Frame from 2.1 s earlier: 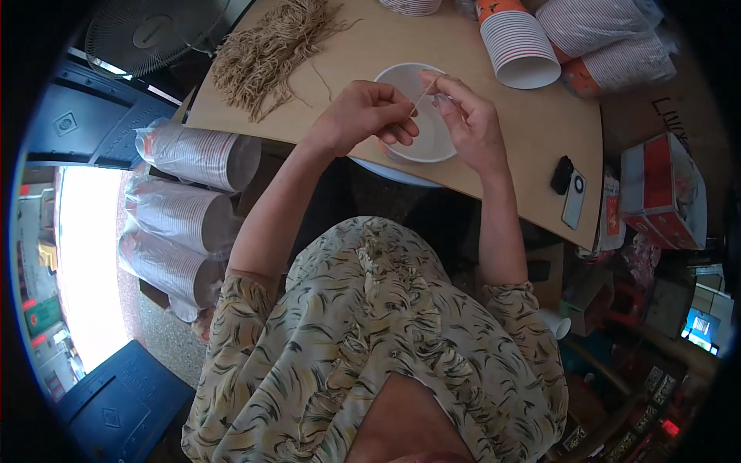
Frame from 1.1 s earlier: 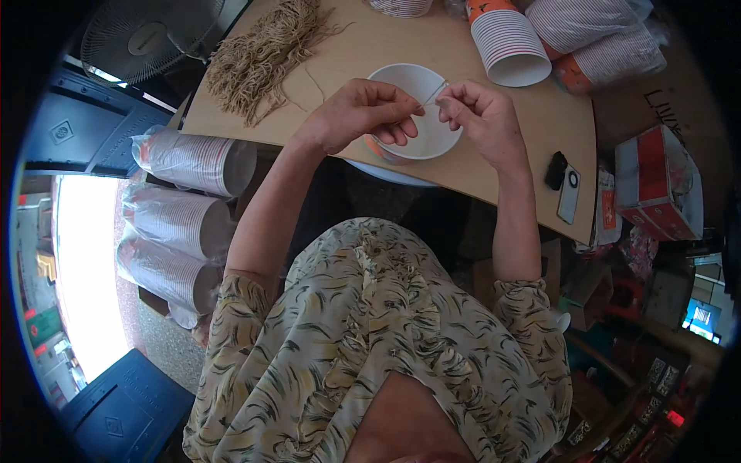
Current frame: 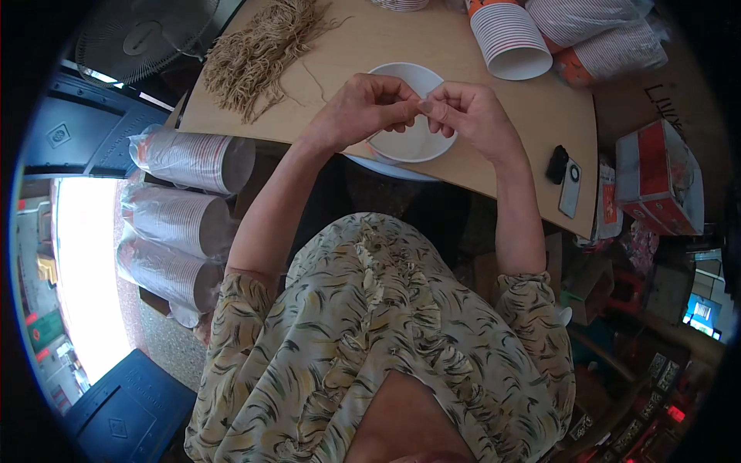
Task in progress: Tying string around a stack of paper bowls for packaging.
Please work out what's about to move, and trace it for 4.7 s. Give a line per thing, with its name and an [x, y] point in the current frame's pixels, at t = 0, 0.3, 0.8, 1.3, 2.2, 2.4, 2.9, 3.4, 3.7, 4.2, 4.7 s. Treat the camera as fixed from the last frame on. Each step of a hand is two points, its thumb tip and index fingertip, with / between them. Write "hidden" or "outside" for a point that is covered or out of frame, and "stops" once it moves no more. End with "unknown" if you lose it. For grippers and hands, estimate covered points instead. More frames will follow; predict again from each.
piece of tan twine: [421, 104] [426, 100] [426, 101] [417, 101] [408, 95] [405, 96] [404, 97] [405, 99] stops
left hand: [418, 106]/[416, 111] [417, 106]/[415, 111] [414, 105]/[413, 111] [401, 107]/[410, 100] [397, 104]/[399, 97] [395, 101]/[393, 95] [392, 99]/[399, 98] stops
right hand: [429, 100]/[426, 113] [460, 86]/[457, 94] [441, 103]/[439, 104] [428, 88]/[425, 92] [413, 89]/[410, 98] [420, 85]/[410, 83] [423, 85]/[416, 77] [410, 98]/[407, 94] [411, 97]/[408, 97] [412, 110]/[409, 102] [412, 120]/[408, 107]

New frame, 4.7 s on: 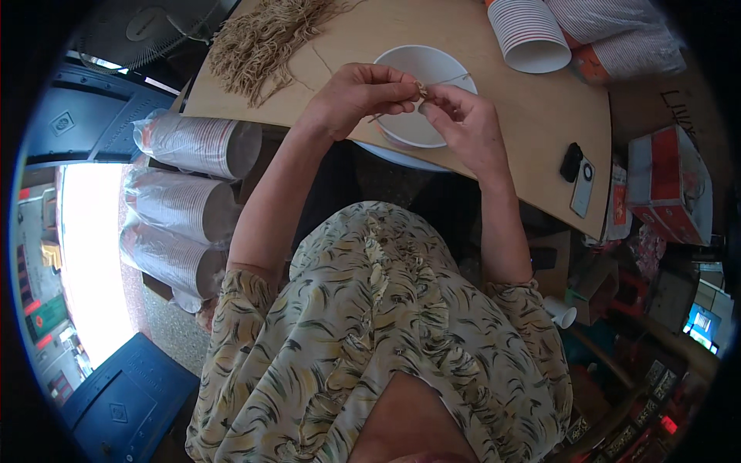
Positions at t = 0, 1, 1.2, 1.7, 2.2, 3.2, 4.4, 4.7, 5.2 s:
orange paper bowl with white inside: [423, 97] [422, 99] [421, 99] [422, 98] [420, 99] [424, 102] [421, 107] [422, 81] [426, 77]
piece of tan twine: [423, 90] [425, 93] [425, 92] [429, 92] [428, 93] [438, 93] [427, 99] [425, 63] [426, 68]
left hand: [408, 87]/[413, 87] [418, 95]/[420, 93] [416, 89]/[419, 89] [415, 89]/[423, 95] [416, 93]/[424, 97] [425, 96]/[430, 94] [421, 96]/[416, 90] [415, 58]/[419, 58] [414, 64]/[416, 74]
right hand: [426, 108]/[423, 94] [431, 94]/[429, 100] [430, 97]/[427, 98] [434, 96]/[430, 85] [432, 96]/[429, 87] [441, 93]/[442, 93] [436, 99]/[429, 92] [436, 64]/[431, 61] [438, 68]/[435, 77]

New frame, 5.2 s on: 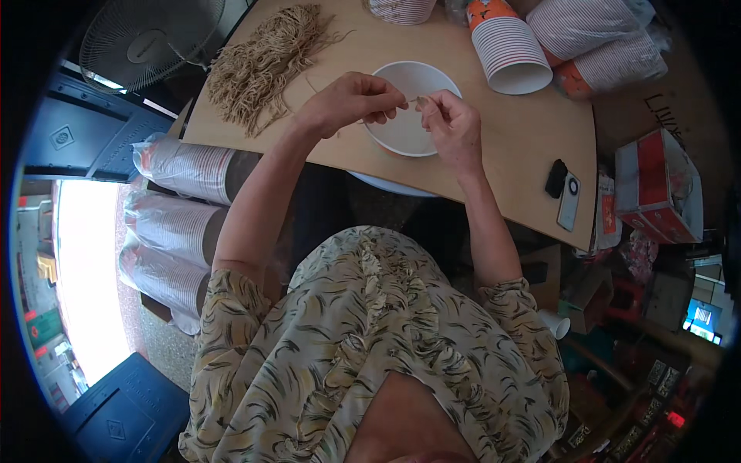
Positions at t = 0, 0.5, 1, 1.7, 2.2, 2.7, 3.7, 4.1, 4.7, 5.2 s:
orange paper bowl with white inside: [413, 110] [415, 115] [421, 118] [422, 121] stops
piece of tan twine: [413, 102] [426, 110] [433, 108] [432, 108] [431, 111] [427, 107] [429, 112] [430, 119] stops
left hand: [402, 99]/[404, 107] [411, 107]/[416, 116] [418, 114]/[419, 116] [416, 110]/[420, 113] [414, 113]/[419, 115] [413, 116]/[418, 107] [418, 117]/[419, 116] [417, 115]/[421, 112] [419, 122]/[422, 119] [422, 125]/[425, 117]
right hand: [424, 101]/[422, 110] [440, 106]/[436, 115] [451, 108]/[447, 122] [445, 118]/[437, 118] [451, 103]/[446, 104] [436, 98]/[431, 101] [444, 100]/[437, 94] [428, 136]/[438, 122] [435, 132]/[436, 128] [437, 129]/[433, 124]

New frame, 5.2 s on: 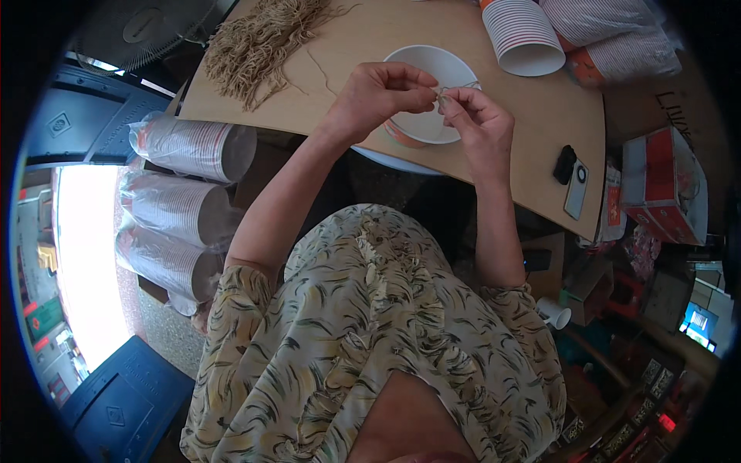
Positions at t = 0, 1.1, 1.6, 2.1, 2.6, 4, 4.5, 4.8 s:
orange paper bowl with white inside: [428, 97] [431, 98] [433, 99] [432, 98] [431, 108] stops

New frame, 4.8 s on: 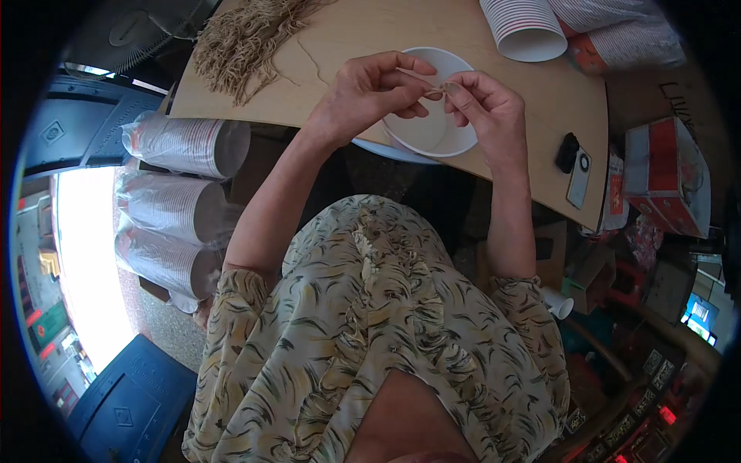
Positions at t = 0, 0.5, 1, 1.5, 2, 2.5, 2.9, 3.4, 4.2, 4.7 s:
orange paper bowl with white inside: [428, 102] [429, 106] [429, 110] [427, 102] [417, 104] [438, 111] [445, 122] [428, 106] outside outside
piece of tan twine: [435, 93] [435, 95] [438, 94] [453, 86] [442, 91] [487, 104] [519, 109] [372, 207] hidden hidden
left hand: [420, 90]/[428, 72] [415, 101]/[431, 61] [410, 106]/[432, 55] [438, 92]/[446, 77] [400, 93]/[402, 85] [412, 117]/[411, 66] [407, 105]/[407, 97] [357, 72]/[372, 59] outside outside
right hand: [450, 86]/[443, 85] [451, 85]/[446, 87] [456, 82]/[450, 85] [462, 78]/[456, 78] [477, 95]/[476, 93] [536, 113]/[532, 108] [553, 120]/[550, 119] [576, 177]/[555, 91] unknown

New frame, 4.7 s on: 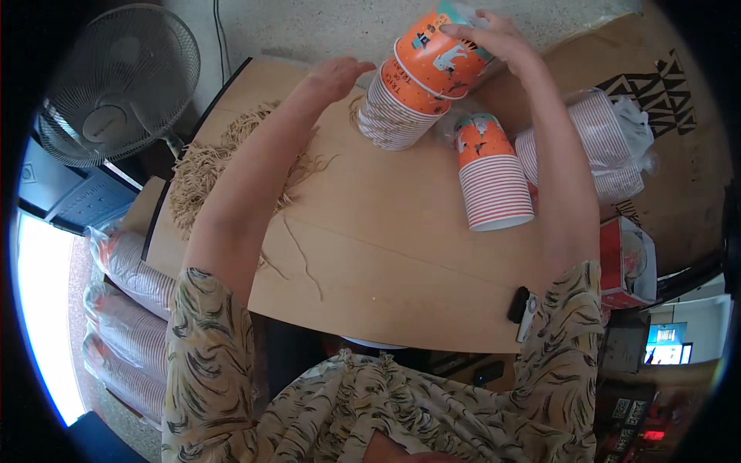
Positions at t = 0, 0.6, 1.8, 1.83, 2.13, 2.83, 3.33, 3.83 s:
orange paper bowl with white inside: [445, 53] [429, 81] hidden hidden hidden hidden hidden hidden
orange paper bowl with white inside: [501, 222] [501, 222] [488, 268] [475, 271] [408, 269] stops
piece of tan twine: [303, 257] [303, 257] [303, 257] [303, 257] [296, 237] [384, 349] [399, 359] [433, 372]
left hand: [344, 77]/[372, 67] [457, 180]/[461, 171] [415, 260]/[417, 253] [397, 266]/[399, 261] [309, 276]/[312, 270] [378, 348]/[372, 339] [419, 373]/[414, 352] [453, 371]/[458, 369]
right hand: [447, 30]/[473, 14] [550, 171]/[541, 182] [490, 308]/[492, 300] [479, 314]/[483, 306] [412, 319]/[409, 311] [388, 350]/[377, 338] [424, 366]/[421, 365] [461, 374]/[455, 378]

